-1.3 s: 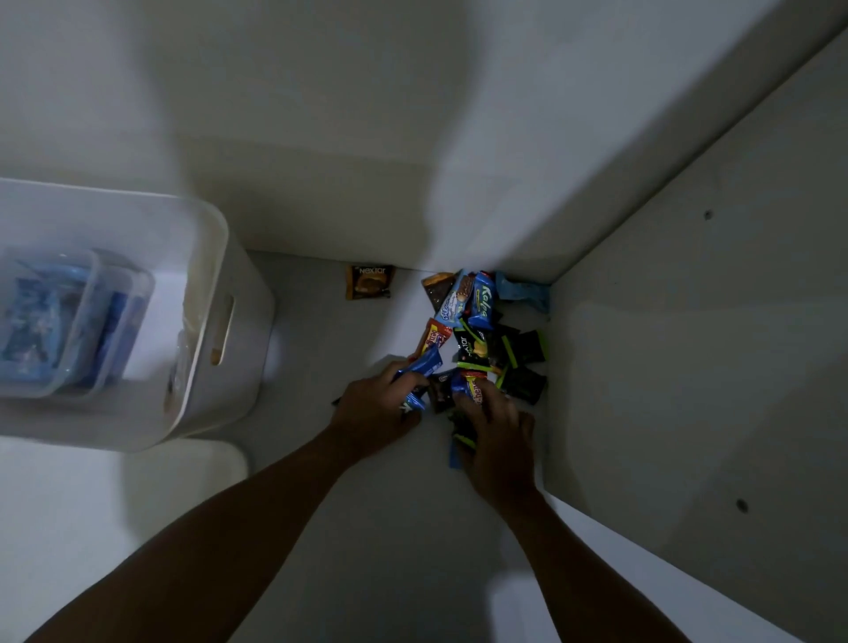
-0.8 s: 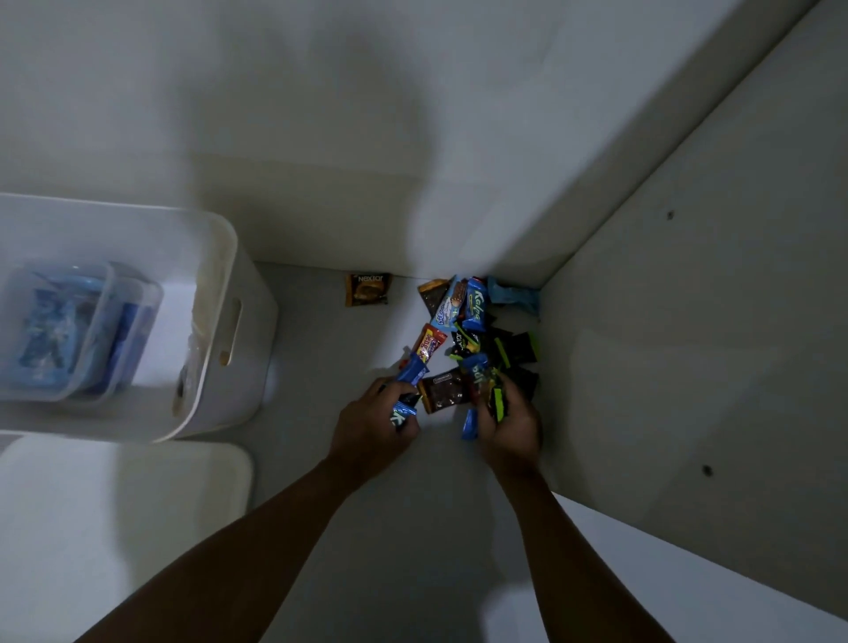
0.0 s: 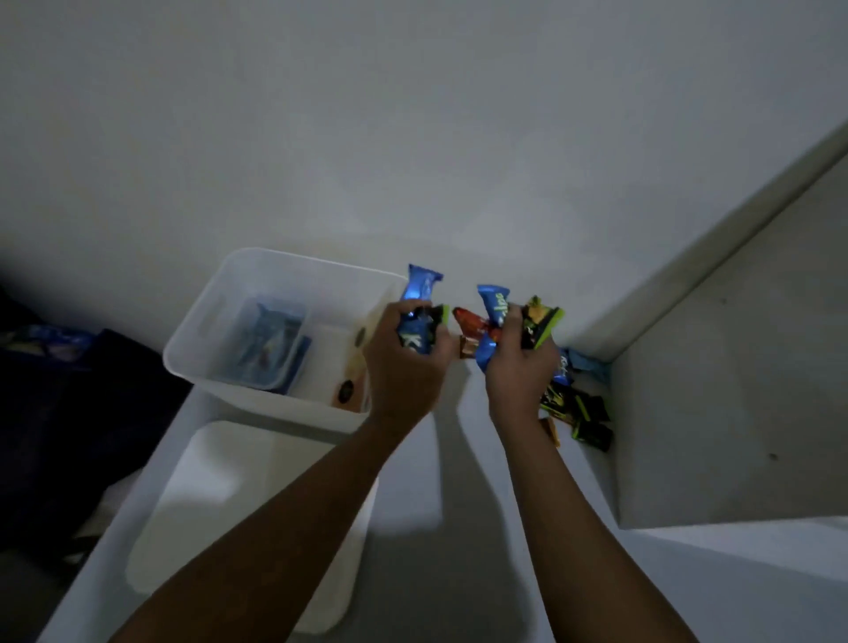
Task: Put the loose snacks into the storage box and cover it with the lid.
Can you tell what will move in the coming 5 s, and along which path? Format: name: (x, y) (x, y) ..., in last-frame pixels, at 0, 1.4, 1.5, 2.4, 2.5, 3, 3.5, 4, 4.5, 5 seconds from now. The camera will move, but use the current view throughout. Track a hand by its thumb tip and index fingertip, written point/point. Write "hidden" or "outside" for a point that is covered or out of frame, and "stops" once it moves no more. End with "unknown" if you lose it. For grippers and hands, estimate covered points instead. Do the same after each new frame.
bunch of blue snack packets: (420, 312) (326, 372) stops
bunch of blue, red and black snack packets: (506, 323) (347, 341) (338, 342) stops
bunch of red, blue and brown snack packets: (537, 367) (537, 367) (537, 367) (537, 367) (537, 367) (526, 372) (510, 377) (510, 375) (503, 382) (497, 380)
bunch of black-green and light blue snack packets: (583, 404) (583, 404) (583, 404) (583, 404) (582, 408) (560, 414) (552, 397) (545, 406) (543, 406) (539, 410)
left hand: (440, 328)/(425, 310) (370, 315)/(358, 305) (404, 296)/(389, 278) (521, 376)/(497, 332) (528, 376)/(500, 333) (545, 377)/(539, 363) (531, 394)/(515, 369) (520, 387)/(522, 354) (519, 423)/(510, 379) (513, 435)/(511, 373)
right hand: (517, 309)/(507, 316) (404, 279)/(401, 275) (453, 281)/(449, 277) (521, 433)/(571, 377) (517, 429)/(560, 378) (532, 415)/(553, 391) (535, 398)/(554, 360) (539, 382)/(546, 367) (511, 417)/(549, 369) (512, 432)/(545, 377)

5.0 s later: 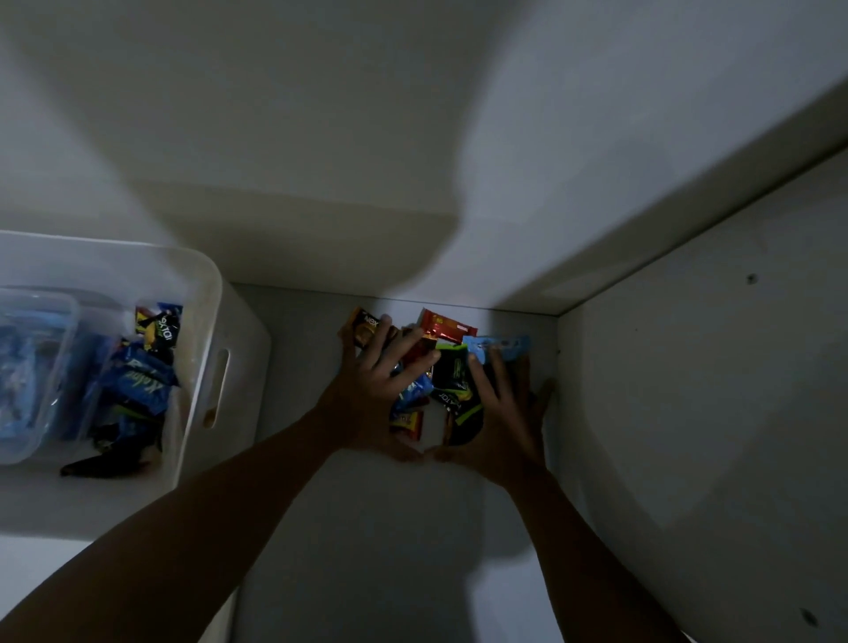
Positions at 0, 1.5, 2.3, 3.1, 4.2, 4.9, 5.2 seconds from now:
bunch of red, blue and brown snack packets: (408, 367) (401, 361) (404, 377) (383, 360) (368, 408) (411, 452) (417, 446)
bunch of black-green and light blue snack packets: (472, 388) (477, 390) (460, 369) (446, 363) (447, 385) (486, 417) (477, 427)
left hand: (427, 450)/(429, 352) (422, 377)/(424, 326) (431, 380)/(420, 358) (394, 381)/(384, 342) (377, 433)/(367, 396) (409, 490)/(423, 407) (419, 493)/(417, 401)
right hand: (427, 445)/(474, 353) (431, 439)/(478, 360) (436, 395)/(451, 353) (453, 392)/(451, 349) (450, 408)/(453, 377) (468, 426)/(484, 403) (463, 448)/(474, 421)

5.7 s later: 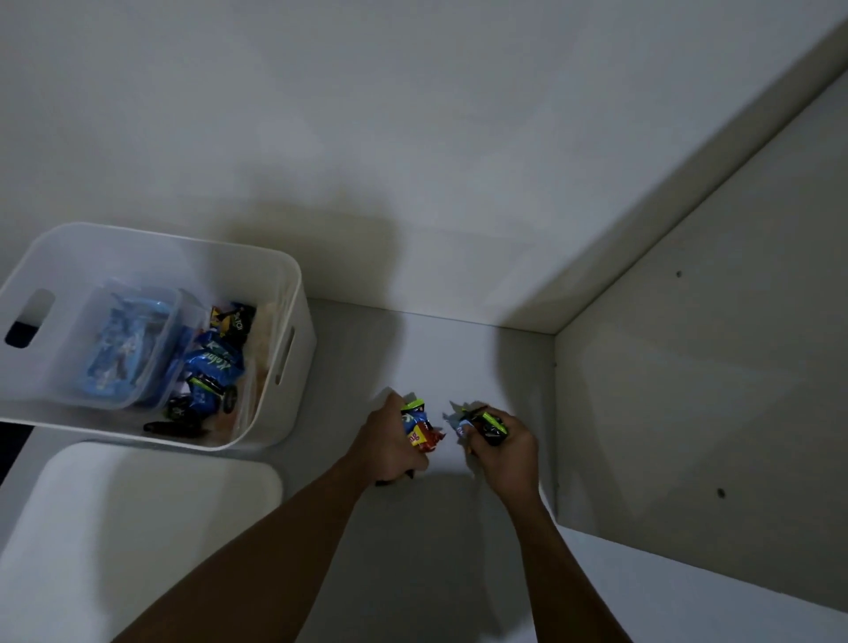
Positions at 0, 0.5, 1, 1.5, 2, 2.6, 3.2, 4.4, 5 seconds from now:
bunch of red, blue and brown snack packets: (419, 428) (370, 321) (159, 329) (171, 388) (126, 404) (126, 404) (126, 404) hidden hidden
bunch of black-green and light blue snack packets: (481, 424) (471, 298) (222, 263) (230, 317) (230, 317) (230, 317) (230, 317) hidden hidden
white plastic lid: (132, 537) (132, 537) (132, 537) (132, 537) (132, 537) (126, 570) (55, 584) (132, 337) (140, 335)
left hand: (428, 468)/(410, 417) (389, 367)/(359, 316) (191, 365)/(163, 327) (192, 377)/(211, 349) (137, 337)/(139, 332) (56, 559)/(24, 531) outside (11, 333)/outside (20, 330)/outside
right hand: (463, 428)/(472, 412) (435, 303)/(443, 293) (176, 284)/(194, 288) (160, 242)/(193, 285) (214, 263)/(254, 266) (248, 561)/(258, 560) (136, 573)/(214, 541) (271, 349)/(269, 349) (273, 327)/(295, 313)

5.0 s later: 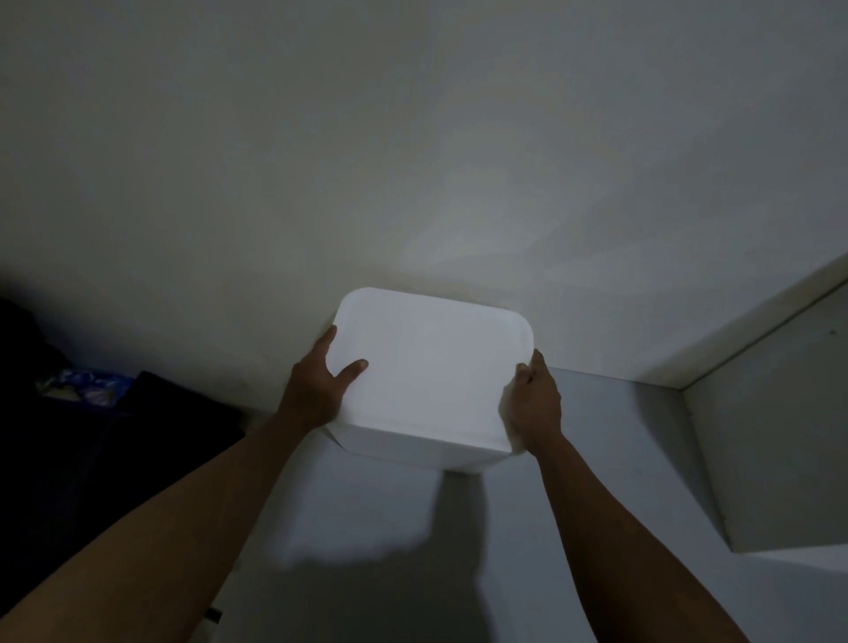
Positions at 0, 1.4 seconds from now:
left hand: (363, 361)/(331, 329) (341, 287)/(338, 311)
right hand: (524, 365)/(526, 357) (532, 319)/(526, 338)

